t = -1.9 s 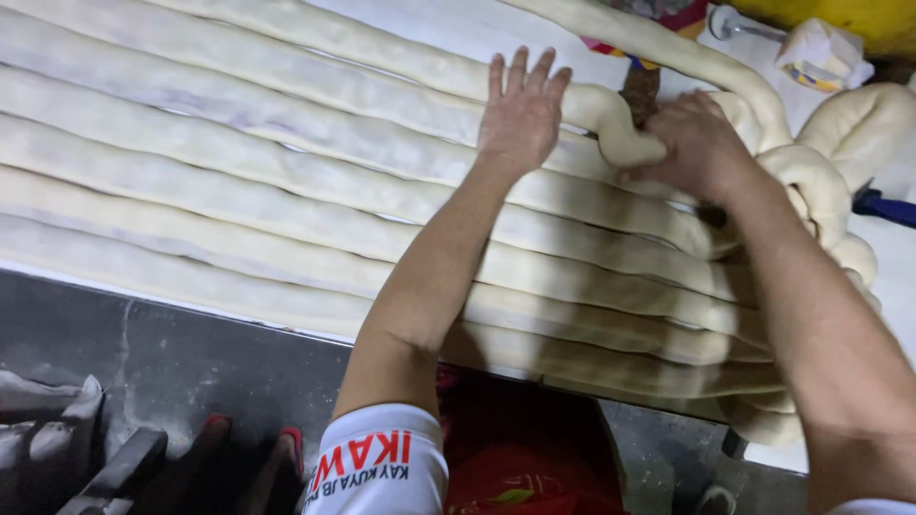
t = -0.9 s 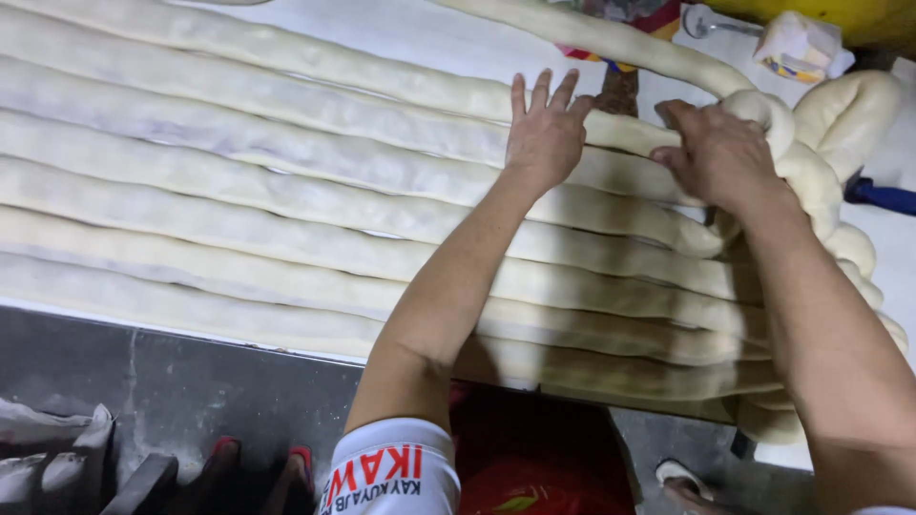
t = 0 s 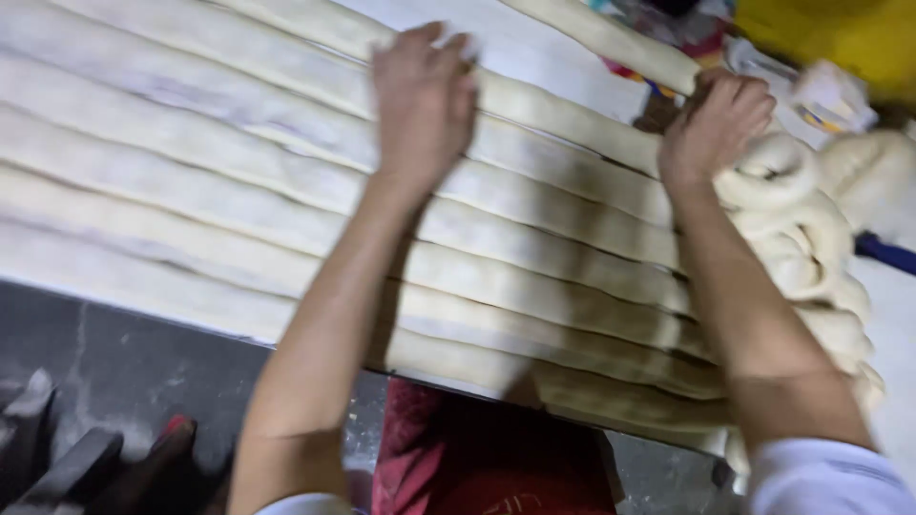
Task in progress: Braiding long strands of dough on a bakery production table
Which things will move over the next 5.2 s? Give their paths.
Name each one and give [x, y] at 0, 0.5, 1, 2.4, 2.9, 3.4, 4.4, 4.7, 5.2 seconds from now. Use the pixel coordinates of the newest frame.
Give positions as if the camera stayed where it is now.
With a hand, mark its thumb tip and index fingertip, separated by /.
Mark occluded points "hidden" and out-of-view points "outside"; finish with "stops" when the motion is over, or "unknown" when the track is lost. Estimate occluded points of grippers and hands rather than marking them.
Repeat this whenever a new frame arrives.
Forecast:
long pale dough strand: [615, 40] [615, 40] outside outside outside outside outside outside outside
left hand: [473, 73]/[469, 29] [269, 103]/[228, 44] [270, 102]/[229, 42] [225, 124]/[185, 52] [216, 115]/[182, 46] [215, 121]/[183, 52] outside outside outside
right hand: [699, 93]/[694, 73] [670, 65]/[684, 42] [580, 39]/[563, 26] outside outside outside outside outside [446, 25]/outside

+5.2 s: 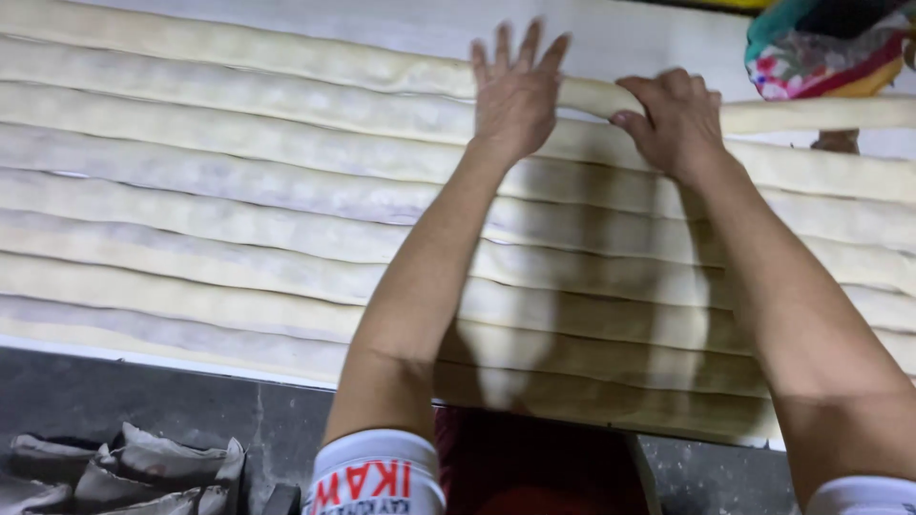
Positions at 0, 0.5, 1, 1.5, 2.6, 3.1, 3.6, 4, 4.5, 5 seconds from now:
long pale dough strand: [501, 83] [513, 81] [553, 88] [598, 87] [640, 99] [615, 101] [632, 103] [639, 105] [621, 97] [570, 86]
left hand: [557, 78]/[565, 37] [603, 102]/[625, 75] [693, 114]/[696, 84] [744, 120]/[760, 83] [845, 142]/[849, 105] [798, 98]/[794, 73] [797, 105]/[792, 97] [855, 113]/[832, 95] [785, 125]/[785, 96] [759, 122]/[757, 77]
right hand: [616, 116]/[620, 81] [691, 120]/[696, 75] [778, 131]/[778, 100] [807, 132]/[823, 102] [873, 101]/[848, 106] [858, 96]/[830, 77] [889, 104]/[867, 80] [904, 155]/[894, 116] [915, 143]/[896, 107] [887, 77]/[897, 65]

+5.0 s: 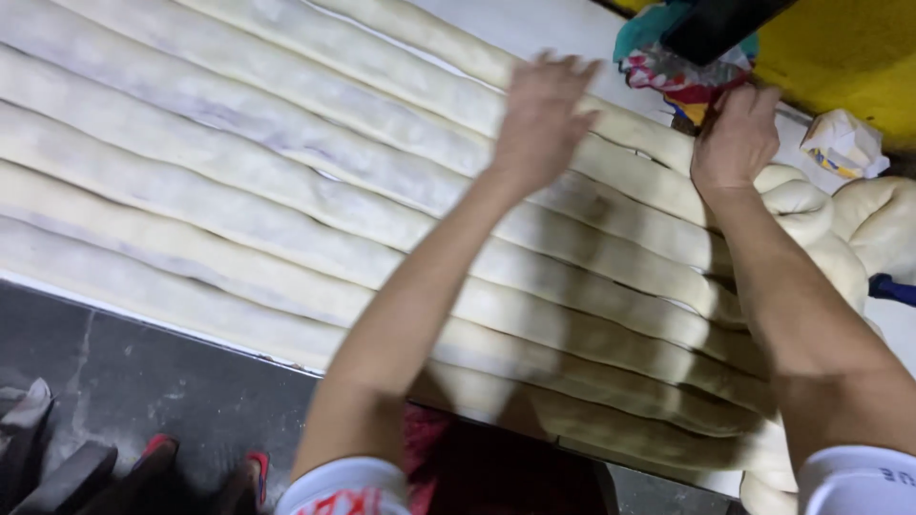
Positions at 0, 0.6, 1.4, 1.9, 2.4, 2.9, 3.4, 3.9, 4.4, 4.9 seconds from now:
long pale dough strand: [458, 47] [510, 68] [483, 48] [523, 79] [484, 56] [448, 35] [429, 25] [386, 1] outside [465, 50]
left hand: [600, 115]/[597, 62] [260, 131]/[223, 80] [257, 130]/[218, 80] [258, 135]/[219, 80] [259, 128]/[212, 73] [110, 113]/[78, 55] [148, 130]/[115, 65] [143, 130]/[109, 67] [140, 131]/[104, 66] [147, 128]/[127, 68]
right hand: [724, 114]/[732, 103] [666, 89]/[670, 63] [605, 31]/[601, 12] [702, 88]/[710, 70] unknown

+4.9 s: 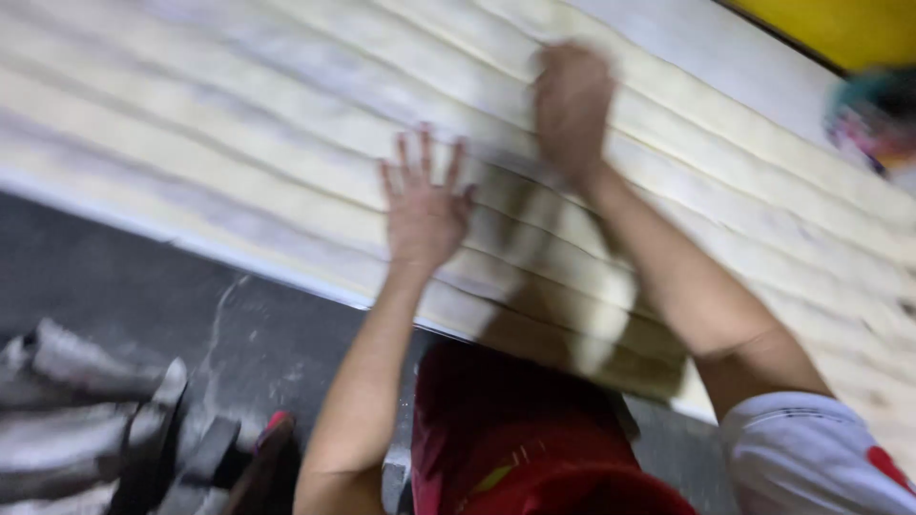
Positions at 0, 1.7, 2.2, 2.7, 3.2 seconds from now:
left hand: [477, 187]/[463, 136] [802, 374]/[796, 319] [783, 365]/[782, 313] [786, 362]/[789, 312] [782, 352]/[783, 300]
right hand: [555, 79]/[546, 68] outside outside unknown

